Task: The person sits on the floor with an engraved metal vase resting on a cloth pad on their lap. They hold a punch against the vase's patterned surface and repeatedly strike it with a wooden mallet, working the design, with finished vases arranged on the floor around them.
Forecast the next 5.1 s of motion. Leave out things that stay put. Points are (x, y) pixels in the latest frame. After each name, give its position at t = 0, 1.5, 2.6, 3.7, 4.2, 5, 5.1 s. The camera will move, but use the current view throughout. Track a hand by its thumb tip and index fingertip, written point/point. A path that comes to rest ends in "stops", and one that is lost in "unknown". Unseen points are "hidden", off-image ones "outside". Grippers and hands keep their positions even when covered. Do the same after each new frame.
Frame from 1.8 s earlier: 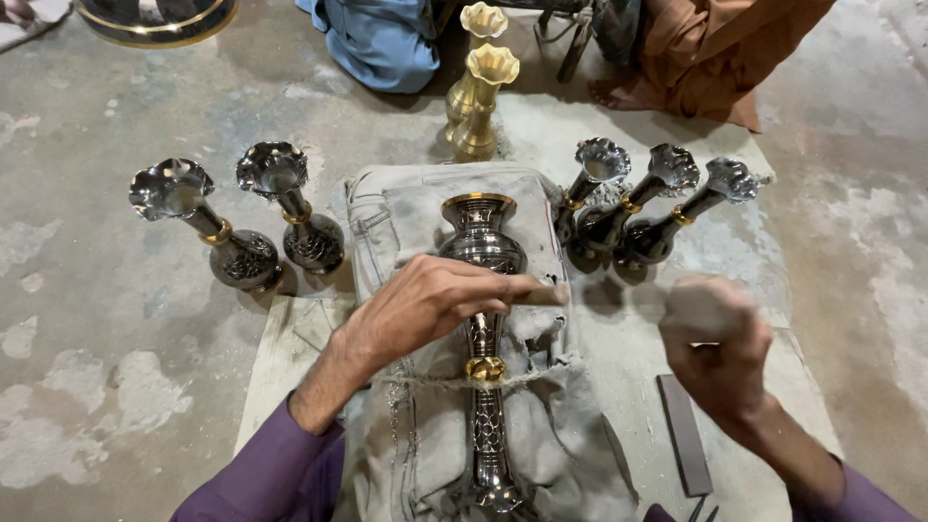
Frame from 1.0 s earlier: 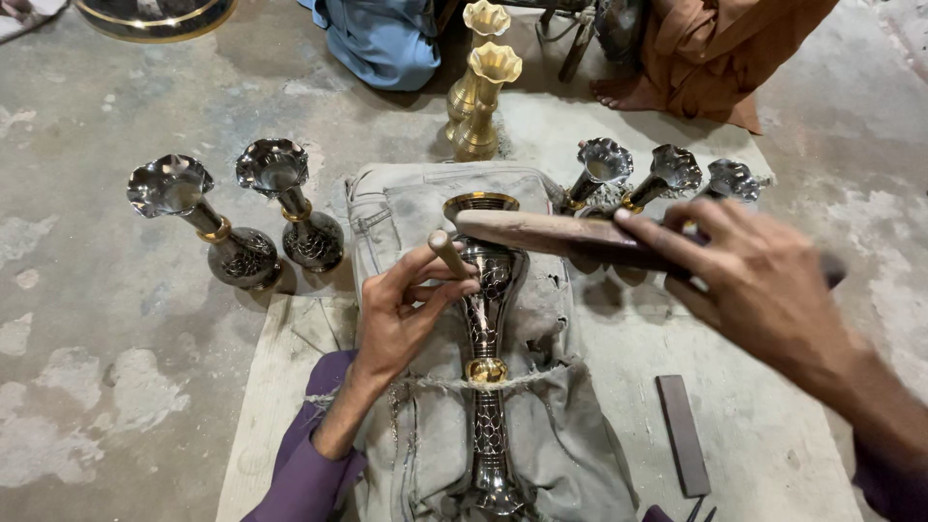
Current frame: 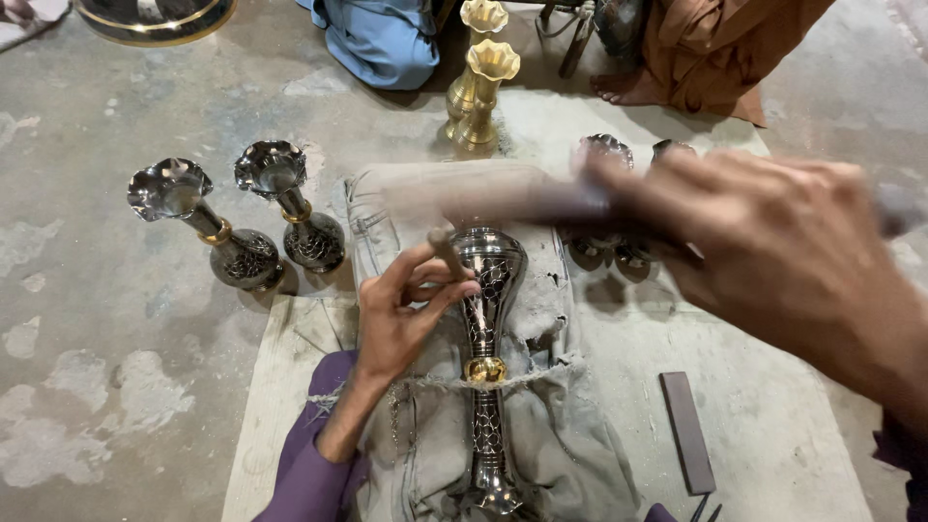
wooden mallet stick: (624, 203) (625, 255) (572, 168) (613, 240) (608, 186) (695, 227) (776, 246)
thin engraving punch: (452, 258) (487, 261) (481, 257) (441, 263) (436, 270) (398, 345) (469, 384)
left hand: (465, 285)/(453, 242) (488, 288)/(491, 241) (485, 291)/(475, 245) (464, 291)/(440, 252) (459, 290)/(433, 260) (430, 357)/(424, 342) (495, 407)/(482, 384)
right hand: (652, 233)/(612, 176) (646, 310)/(653, 250) (641, 238)/(630, 142) (655, 283)/(641, 223) (616, 192)/(565, 161) (728, 271)/(771, 230) (740, 342)/(763, 320)

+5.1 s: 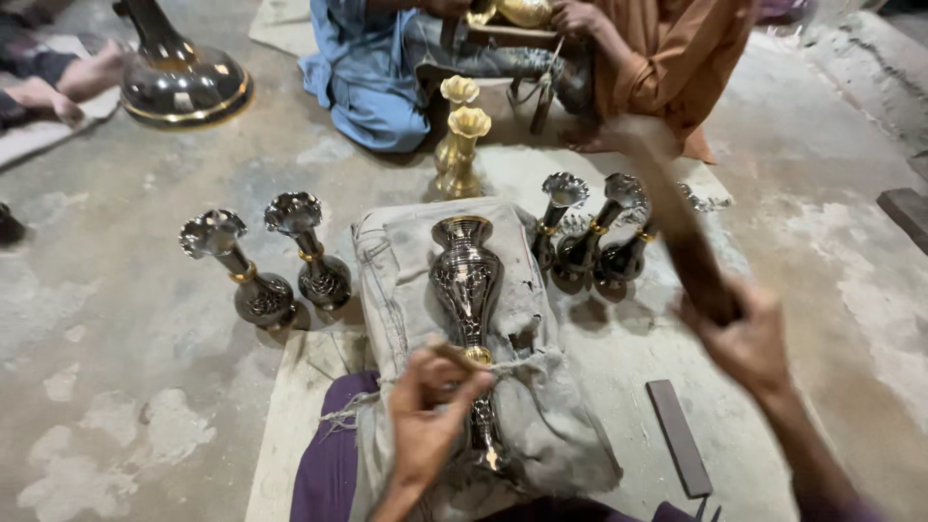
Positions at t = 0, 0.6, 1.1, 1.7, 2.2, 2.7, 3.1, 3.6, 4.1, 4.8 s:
wooden mallet stick: (682, 232) hidden hidden (733, 393) (659, 348) (608, 300) (584, 291) (632, 289) (598, 259) (581, 212)
thin engraving punch: (458, 357) (521, 368) (508, 359) (485, 355) (465, 244) (534, 270) (533, 276) (527, 274) (495, 260) (461, 270)
left hand: (480, 374)/(468, 356) (532, 398)/(519, 361) (524, 393)/(506, 355) (505, 378)/(489, 349) (480, 273)/(463, 232) (515, 289)/(534, 260) (512, 294)/(533, 266) (507, 293)/(525, 263) (491, 291)/(492, 253) (479, 285)/(460, 265)
right hand: (668, 308)/(685, 291) (907, 466)/(923, 489) outside (700, 442)/(713, 425) (628, 392)/(639, 378) (604, 350)/(622, 334) (604, 342)/(612, 305) (626, 334)/(636, 295) (644, 297)/(638, 260) (588, 220)/(560, 178)

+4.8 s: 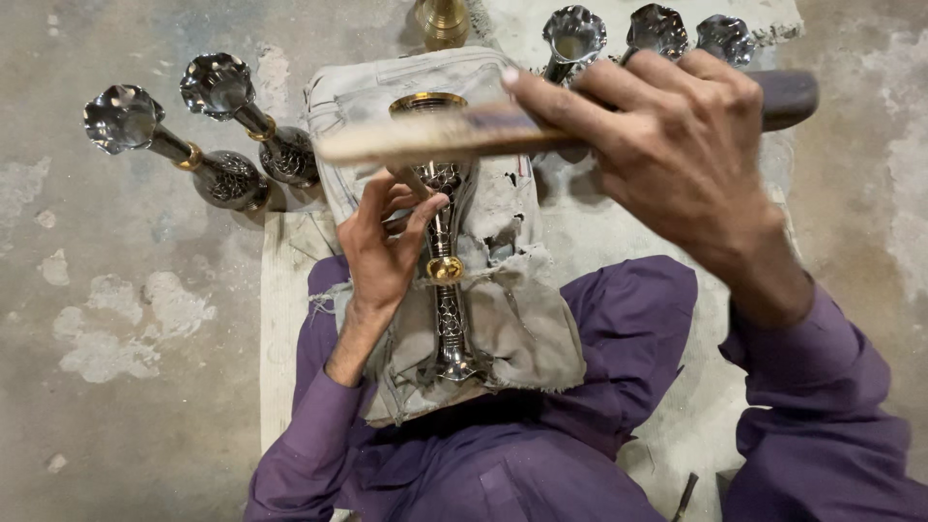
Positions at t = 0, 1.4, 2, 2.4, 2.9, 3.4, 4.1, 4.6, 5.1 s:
wooden mallet stick: (558, 123) (569, 167) (628, 210) (623, 216) (648, 165) (582, 175) (524, 146) (537, 166) (609, 138)
thin engraving punch: (415, 183) (490, 185) (454, 163) (463, 180) (465, 179) (475, 185) (424, 174) (455, 172) (471, 183)
left hand: (439, 199)/(412, 177) (469, 217)/(489, 174) (450, 191)/(463, 146) (448, 203)/(462, 163) (448, 209)/(467, 166) (450, 209)/(470, 169) (431, 199)/(426, 158) (447, 207)/(447, 158) (456, 210)/(469, 168)
right hand: (569, 129)/(528, 75) (606, 208)/(603, 160) (599, 267)/(611, 241) (535, 289)/(551, 275) (577, 248)/(612, 222) (591, 233)/(614, 198) (582, 198)/(572, 130) (592, 205)/(586, 157) (599, 220)/(617, 178)

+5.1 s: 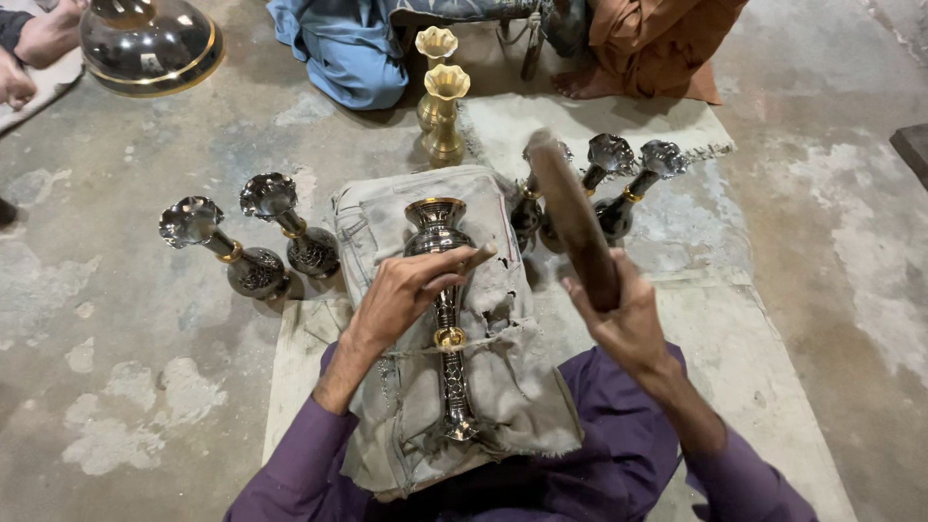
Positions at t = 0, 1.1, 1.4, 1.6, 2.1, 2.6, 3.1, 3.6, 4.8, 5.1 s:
wooden mallet stick: (577, 225) (591, 242) (584, 232) (578, 238) (525, 251) (538, 182) (455, 203) (487, 226) (449, 212) (473, 250)
thin engraving punch: (473, 260) (475, 255) (474, 258) (471, 258) (419, 235) (439, 246) (420, 253) (416, 272) (427, 253) (406, 267)
left hand: (461, 281)/(471, 248) (463, 277)/(476, 241) (463, 279)/(471, 244) (458, 279)/(466, 245) (433, 260)/(418, 227) (436, 265)/(434, 228) (432, 255)/(417, 228) (432, 264)/(413, 242) (440, 262)/(421, 231) (422, 273)/(396, 252)
right hand: (577, 288)/(587, 254) (584, 286)/(594, 243) (577, 281)/(588, 242) (566, 275)/(577, 240) (552, 289)/(550, 236) (563, 239)/(558, 179) (518, 236)/(488, 180) (509, 220)/(465, 188) (511, 229)/(489, 186) (526, 279)/(508, 239)

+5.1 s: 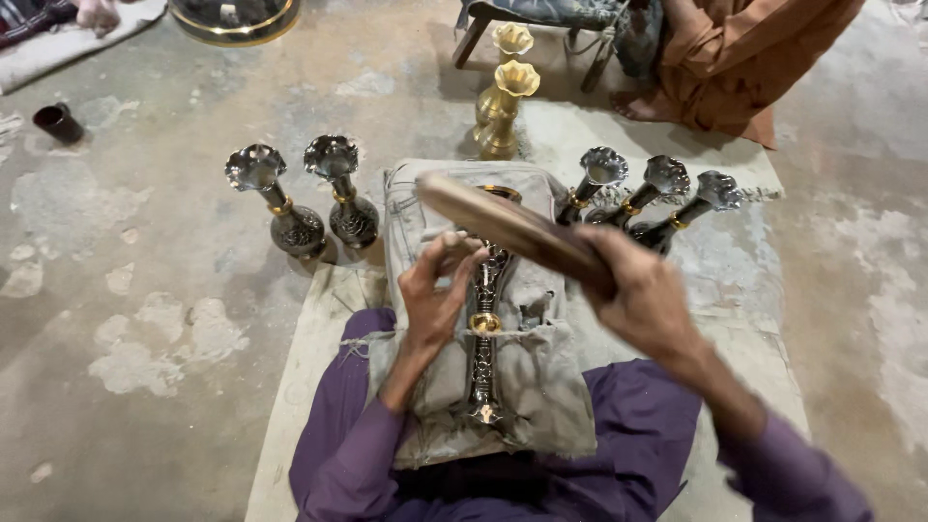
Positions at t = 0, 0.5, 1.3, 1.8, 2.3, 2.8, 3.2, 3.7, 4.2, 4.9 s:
wooden mallet stick: (534, 239) (482, 403) (588, 373) (635, 278) (651, 281) (649, 284) (670, 293) (628, 291) (654, 294) (643, 271)
thin engraving punch: (467, 244) (463, 313) (457, 255) (548, 261) (317, 147) (72, 101) (399, 196) (554, 262) (557, 272) (542, 255)
left hand: (480, 252)/(462, 227) (486, 333)/(466, 307) (475, 278)/(452, 244) (527, 280)/(552, 253) (338, 162)/(348, 118) (229, 158)/(208, 118) (405, 234)/(416, 187) (530, 279)/(557, 249) (528, 281)/(556, 259) (525, 273)/(543, 242)
right hand: (580, 277)/(571, 235) (534, 436)/(517, 385) (566, 406)/(569, 380) (598, 349)/(615, 330) (611, 345)/(632, 325) (609, 346)/(629, 327) (628, 363)/(650, 327) (613, 346)/(639, 309) (613, 335)/(645, 300) (624, 313)/(653, 261)

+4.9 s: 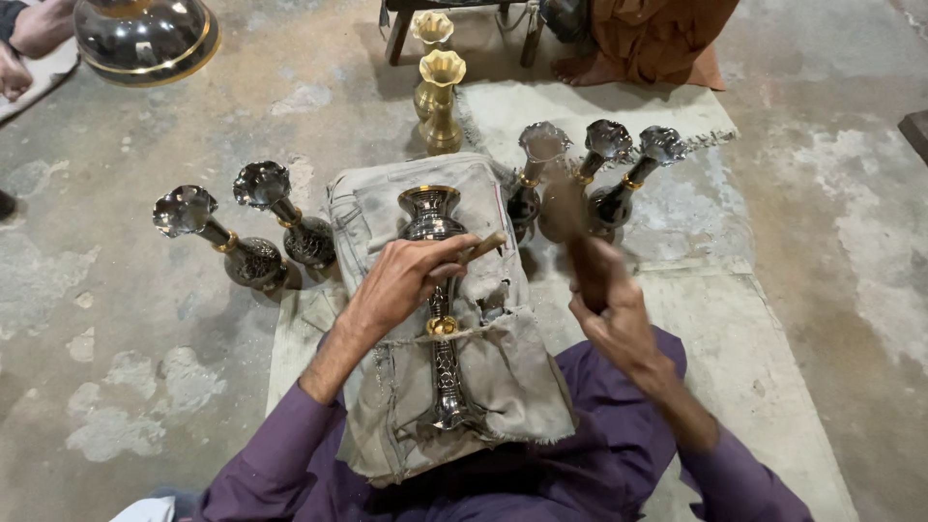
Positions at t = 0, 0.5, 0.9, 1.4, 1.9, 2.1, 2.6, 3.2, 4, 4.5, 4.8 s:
wooden mallet stick: (583, 246) (538, 197) (525, 223) (463, 192) (494, 197) (507, 200) (569, 220) (546, 256) (514, 368) (430, 469) (469, 402)
thin engraving punch: (478, 249) (452, 236) (425, 244) (426, 246) (438, 243) (449, 236) (482, 244) (492, 263) (405, 280) (401, 330) (393, 294)
left hand: (464, 271)/(477, 236) (447, 266)/(442, 227) (439, 265)/(419, 234) (443, 267)/(419, 237) (446, 265)/(433, 234) (450, 261)/(444, 229) (470, 269)/(477, 233) (463, 275)/(494, 250) (417, 301)/(400, 271) (428, 349)/(400, 324) (413, 314)/(386, 290)
right hand: (573, 291)/(590, 234) (554, 260)/(557, 193) (565, 250)/(530, 199) (540, 226)/(504, 162) (560, 224)/(535, 173) (567, 229)/(546, 177) (572, 264)/(575, 213) (569, 310)/(574, 269) (522, 392)/(522, 373) (487, 443)/(462, 422) (515, 414)/(503, 379)

